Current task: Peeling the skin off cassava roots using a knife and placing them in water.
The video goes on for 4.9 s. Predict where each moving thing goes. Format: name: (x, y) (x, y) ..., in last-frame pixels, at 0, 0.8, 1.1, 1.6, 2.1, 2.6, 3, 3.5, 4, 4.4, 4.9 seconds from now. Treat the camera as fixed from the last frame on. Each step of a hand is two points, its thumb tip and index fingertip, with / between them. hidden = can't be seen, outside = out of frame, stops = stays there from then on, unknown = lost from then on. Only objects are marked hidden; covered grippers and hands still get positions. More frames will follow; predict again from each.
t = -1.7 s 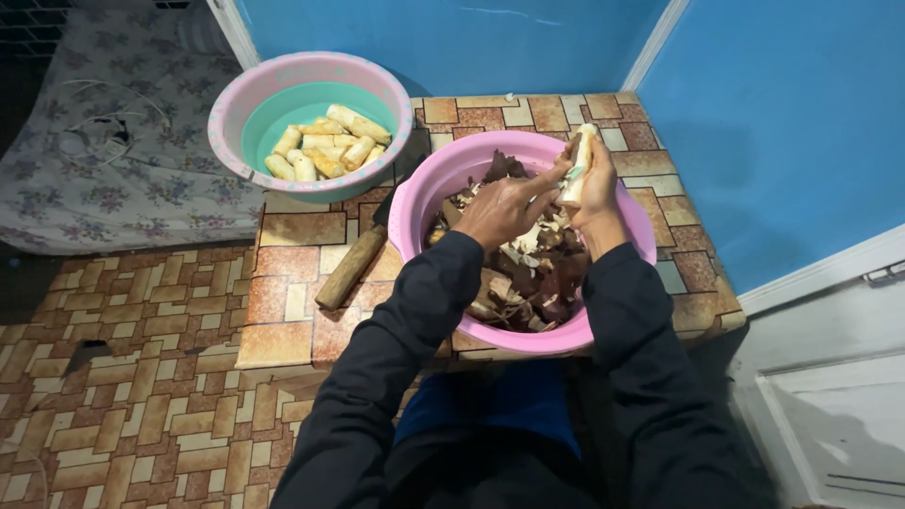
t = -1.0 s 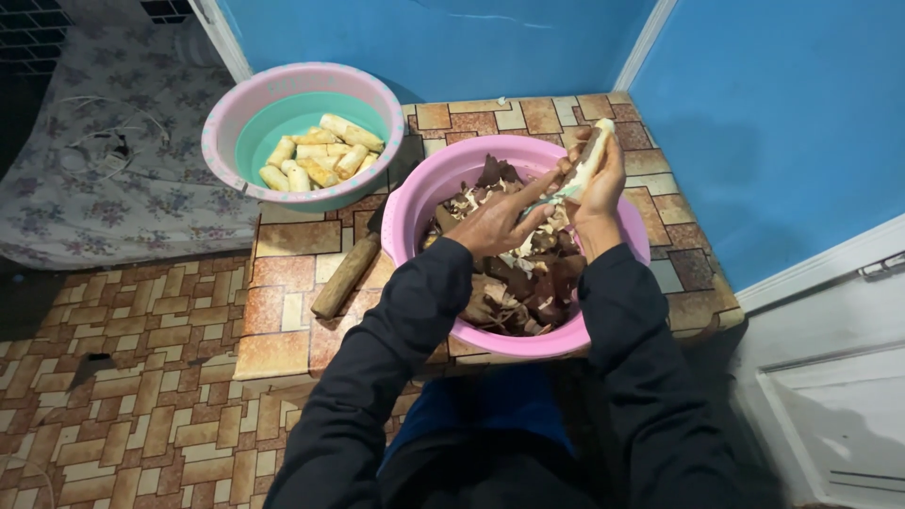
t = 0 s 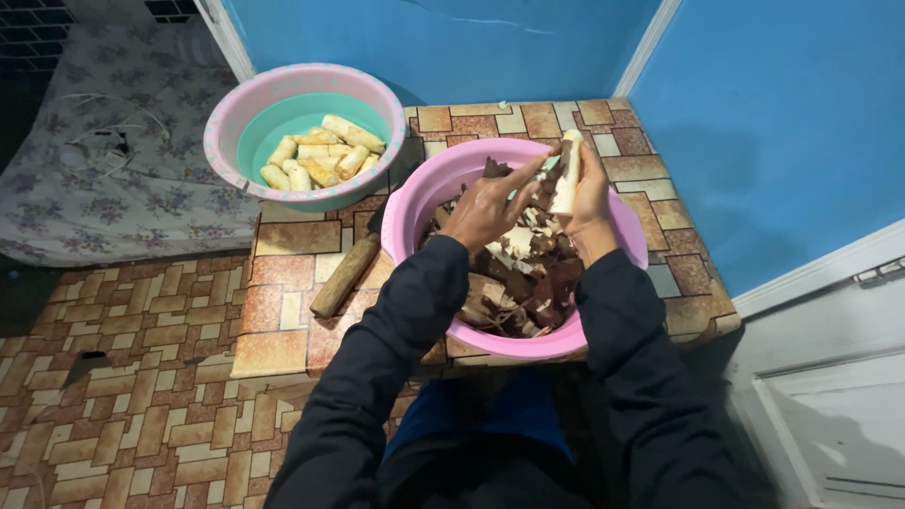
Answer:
partly peeled white cassava piece: (567, 174) (579, 169) (574, 171) (563, 173) (560, 176) (564, 178) (562, 179) (553, 182) (552, 184) (552, 184) (545, 188)
small teal peeling knife: (533, 178) (547, 199) (547, 193) (536, 177) (543, 190) (545, 175) (537, 179) (540, 183) (527, 160) (541, 184) (534, 179)
left hand: (533, 188)/(547, 160) (555, 207)/(572, 170) (543, 206)/(560, 179) (532, 192)/(544, 161) (540, 204)/(557, 164) (537, 196)/(552, 159) (540, 197)/(554, 159) (537, 196)/(548, 163) (520, 179)/(529, 146) (539, 202)/(544, 159) (530, 192)/(542, 155)
right hand: (583, 143)/(551, 152) (600, 144)/(568, 143) (596, 139)/(566, 144) (577, 140)/(548, 152) (578, 145)/(555, 152) (582, 144)/(560, 165) (576, 144)/(552, 163) (567, 150)/(547, 159) (552, 147)/(532, 167) (563, 155)/(543, 168) (557, 166)/(535, 174)

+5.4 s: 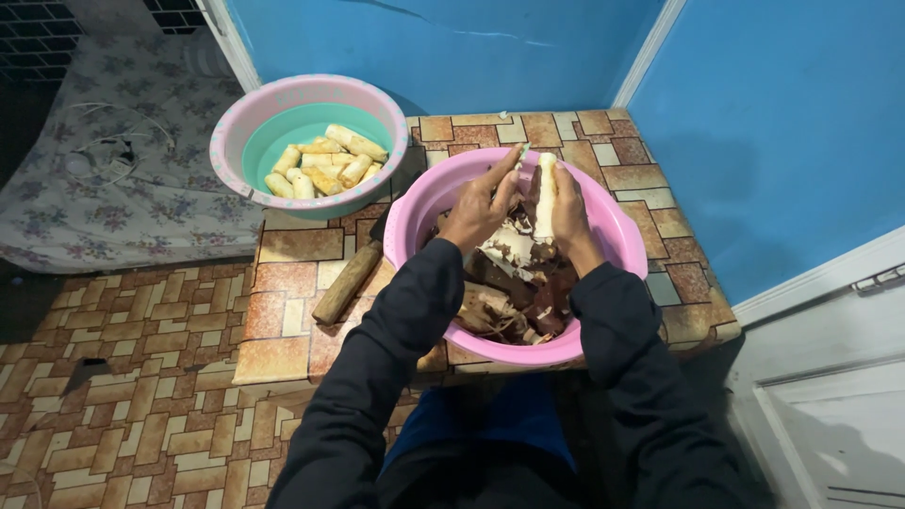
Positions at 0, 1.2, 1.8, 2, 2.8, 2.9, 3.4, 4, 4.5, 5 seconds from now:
partly peeled white cassava piece: (546, 197) (590, 178) (597, 179) (592, 179) (592, 177) (587, 177) (574, 184) (574, 180) (561, 187) (572, 183)
small teal peeling knife: (515, 165) (547, 216) (551, 213) (548, 213) (548, 217) (547, 216) (548, 208) (546, 205) (537, 181) (548, 206)
left hand: (514, 182)/(524, 151) (547, 228)/(560, 200) (548, 223)/(564, 196) (547, 223)/(561, 197) (555, 227)/(567, 188) (550, 228)/(565, 190) (546, 213)/(562, 190) (549, 213)/(562, 181) (533, 199)/(540, 169) (554, 217)/(565, 179)
right hand: (551, 153)/(532, 177) (619, 157)/(588, 160) (622, 165)/(605, 159) (620, 160)/(591, 163) (620, 152)/(588, 152) (615, 155)/(584, 156) (594, 152)/(572, 159) (591, 151)/(569, 160) (584, 152)/(554, 161) (597, 155)/(566, 162)

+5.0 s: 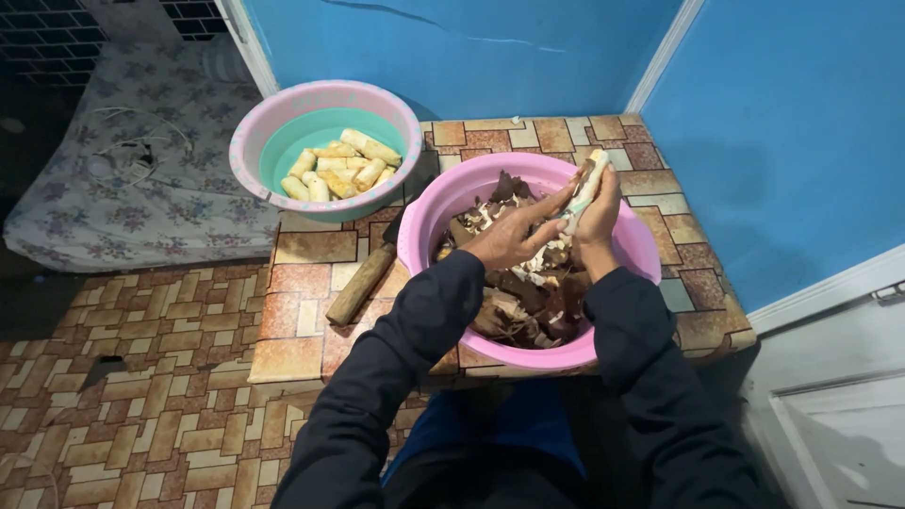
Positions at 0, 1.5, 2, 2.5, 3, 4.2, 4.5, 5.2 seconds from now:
partly peeled white cassava piece: (585, 189) (573, 197) (571, 201) (573, 197) (581, 194) (565, 202) stops
small teal peeling knife: (561, 212) (557, 208) (558, 199) (557, 208) (548, 192) (553, 202) (553, 198) (547, 194)
left hand: (568, 223)/(579, 185) (568, 217)/(580, 175) (551, 214)/(566, 188) (557, 216)/(568, 176) (544, 209)/(553, 178) (560, 214)/(574, 178) (551, 212)/(564, 186) (549, 210)/(555, 168)
right hand: (611, 162)/(580, 169) (587, 167)/(567, 179) (579, 171)/(562, 186) (588, 167)/(565, 184) (603, 158)/(570, 173) (587, 167)/(566, 177) (581, 165)/(563, 183) (572, 169)/(553, 190)

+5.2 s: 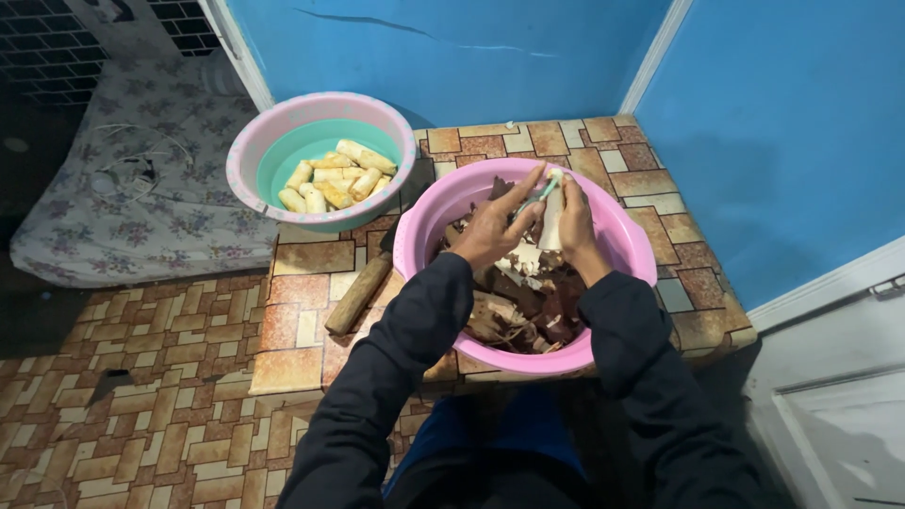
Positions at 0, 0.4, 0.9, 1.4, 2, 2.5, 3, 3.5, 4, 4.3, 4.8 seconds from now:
partly peeled white cassava piece: (553, 211) (547, 214) (550, 218) (548, 210) (545, 211) (574, 194) (587, 185) (587, 175) (579, 173) (577, 179) (570, 183)
small teal peeling knife: (536, 198) (537, 201) (536, 191) (536, 197) (533, 186) (542, 194) (559, 220) stops
left hand: (538, 213)/(543, 172) (543, 213)/(551, 174) (530, 203)/(541, 178) (537, 212)/(541, 167) (526, 199)/(534, 173) (539, 200)/(550, 171) (558, 232)/(567, 193) (556, 228)/(569, 187) (553, 222)/(565, 197) stops
right hand: (562, 172)/(544, 193) (552, 185)/(534, 200) (559, 171)/(543, 190) (552, 183)/(538, 183) (554, 176)/(539, 185) (594, 163)/(576, 171) (612, 158)/(585, 154) (605, 159)/(588, 146) (591, 165)/(569, 150) (593, 158)/(564, 171) (583, 172)/(562, 187)

